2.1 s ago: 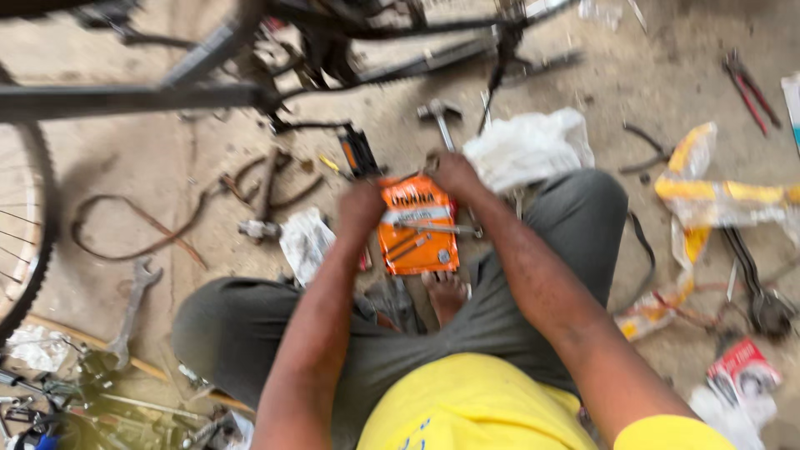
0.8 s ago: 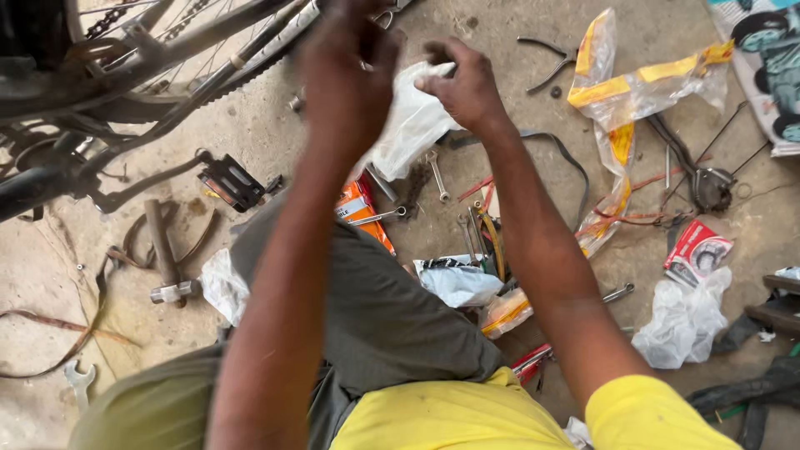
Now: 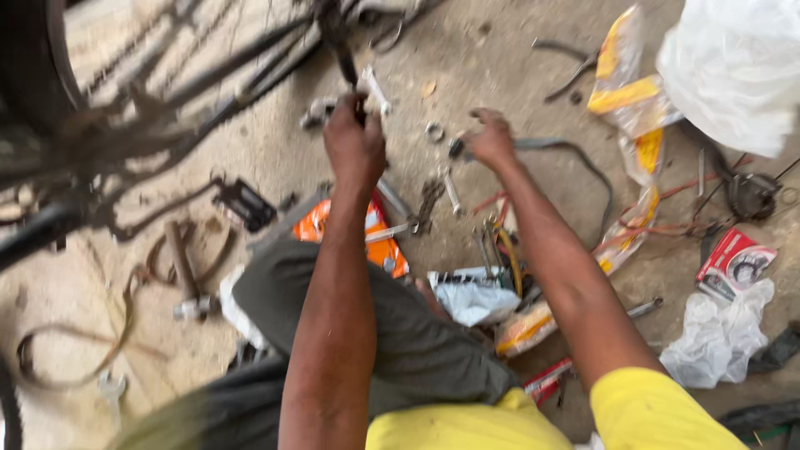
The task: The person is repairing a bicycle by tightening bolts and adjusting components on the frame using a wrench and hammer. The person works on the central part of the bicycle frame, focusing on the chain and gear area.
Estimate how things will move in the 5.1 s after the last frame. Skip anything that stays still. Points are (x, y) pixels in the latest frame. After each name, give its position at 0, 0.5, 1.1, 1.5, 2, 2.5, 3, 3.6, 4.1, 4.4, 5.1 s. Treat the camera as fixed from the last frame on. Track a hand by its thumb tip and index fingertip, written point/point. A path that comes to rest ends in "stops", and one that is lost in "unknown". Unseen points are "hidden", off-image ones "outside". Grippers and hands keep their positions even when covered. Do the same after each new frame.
white plastic bag: (735, 72) (541, 44) stops
small black brake pad: hidden hidden hidden hidden (268, 191) (257, 194) (262, 192) (251, 95) (181, 62) hidden hidden
left hand: (374, 109)/(364, 91) (361, 116)/(335, 99) (248, 246)/(231, 225) (259, 215)/(257, 203) (270, 206)/(265, 187) (259, 205)/(249, 188) (256, 200)/(249, 180) (236, 104)/(241, 100) (160, 105)/(171, 67) (124, 76)/(147, 29) (92, 66)/(144, 25)
right hand: (455, 130)/(466, 102) (378, 101)/(380, 79) (246, 199)/(254, 208) (286, 196)/(271, 187) (280, 182)/(267, 176) (261, 176)/(253, 183) (274, 177)/(255, 180) (236, 47)/(249, 52) (160, 3)/(194, 17) (144, 40)/(153, 22) (165, 32)/(177, 26)

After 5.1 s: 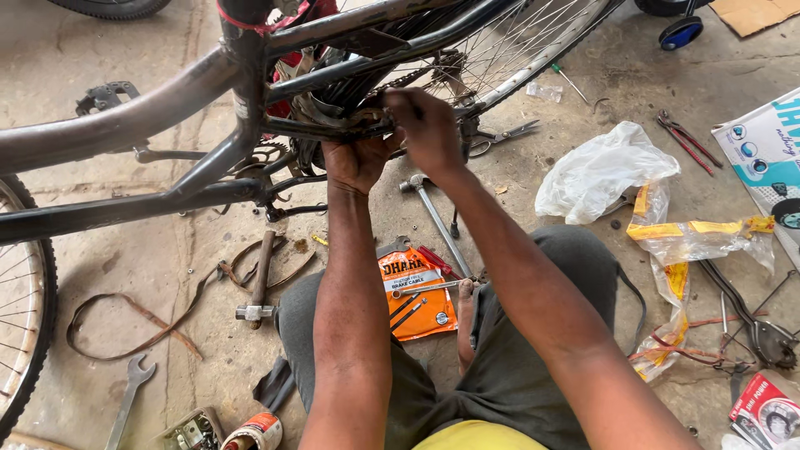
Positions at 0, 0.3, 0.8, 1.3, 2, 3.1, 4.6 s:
small metal nut: hidden hidden (400, 187) (386, 138) (382, 123) hidden hidden
left hand: (322, 108)/(364, 95) (323, 105)/(372, 84) (323, 112)/(370, 87) (324, 111)/(383, 96) (336, 111)/(376, 98) (326, 114)/(371, 93) (336, 117)/(373, 105)
right hand: (388, 100)/(388, 100) (431, 222)/(424, 232) (413, 174)/(406, 170) (390, 131)/(388, 123) (377, 124)/(388, 121) (407, 115)/(406, 110) (378, 127)/(384, 125)

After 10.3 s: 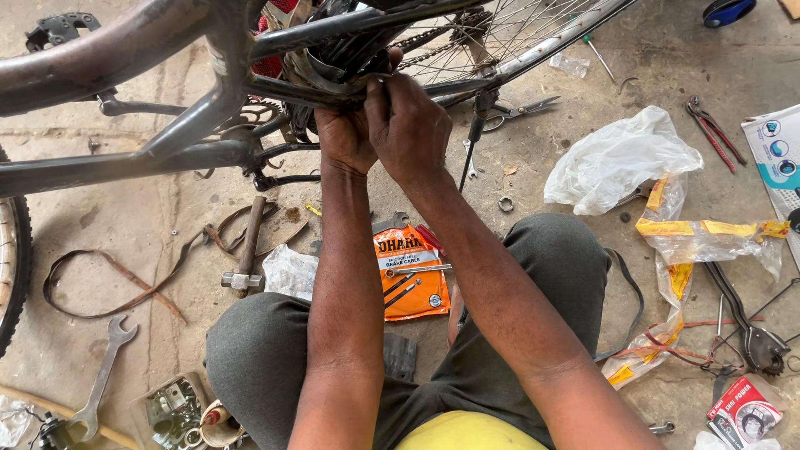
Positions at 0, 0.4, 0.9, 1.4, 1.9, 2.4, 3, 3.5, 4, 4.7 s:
left hand: (327, 75)/(363, 60) (332, 79)/(362, 65) (336, 77)/(355, 62) (335, 80)/(361, 65) (332, 77)/(363, 54) (323, 80)/(356, 59) (321, 81)/(355, 63) (326, 83)/(353, 72) (328, 85)/(348, 70) (335, 76)/(372, 59)

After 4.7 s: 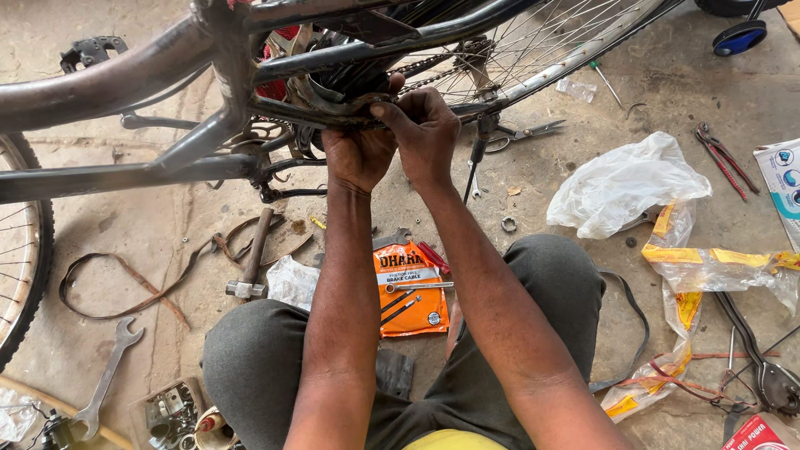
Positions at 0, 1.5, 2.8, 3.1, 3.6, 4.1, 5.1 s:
small silver wrench: (475, 183) (477, 190) (392, 99) (412, 108) (423, 131) (386, 106) (408, 113)
left hand: (341, 98)/(376, 84) (324, 102)/(379, 88) (343, 90)/(384, 74) (348, 89)/(386, 78) (329, 92)/(381, 64) (346, 91)/(387, 80) (328, 96)/(374, 81)
right hand: (378, 106)/(397, 112) (473, 210)/(472, 205) (433, 94)/(434, 91) (432, 107)/(447, 114) (446, 129)/(442, 127) (430, 98)/(427, 90) (424, 112)/(432, 111)

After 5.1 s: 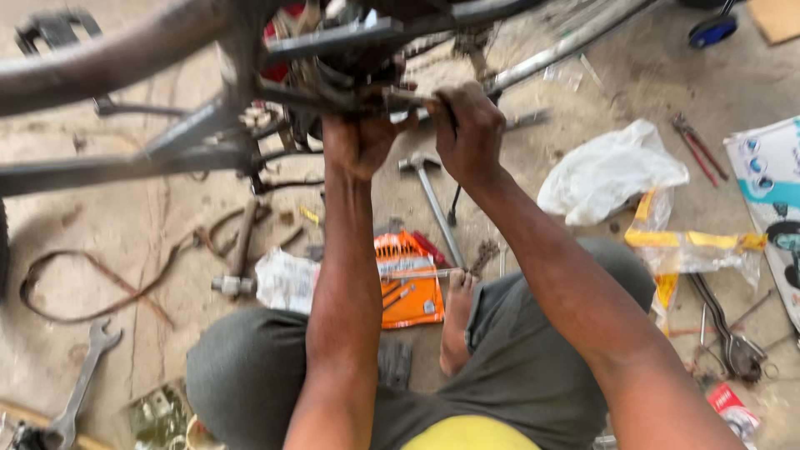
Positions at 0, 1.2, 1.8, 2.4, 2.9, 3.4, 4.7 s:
small silver wrench: (415, 99) (344, 78) (274, 94) (288, 87) (345, 85) stops
left hand: (325, 80)/(374, 64) (369, 98)/(372, 93) (382, 104)/(353, 88) (386, 103)/(380, 114) (398, 122)/(389, 112) (369, 95)/(381, 90) (371, 100)/(382, 110)
right hand: (427, 98)/(434, 97) (368, 80)/(350, 97) (259, 94)/(238, 102) (281, 89)/(252, 95) (356, 95)/(340, 117) (357, 103)/(338, 118) (357, 96)/(342, 118)

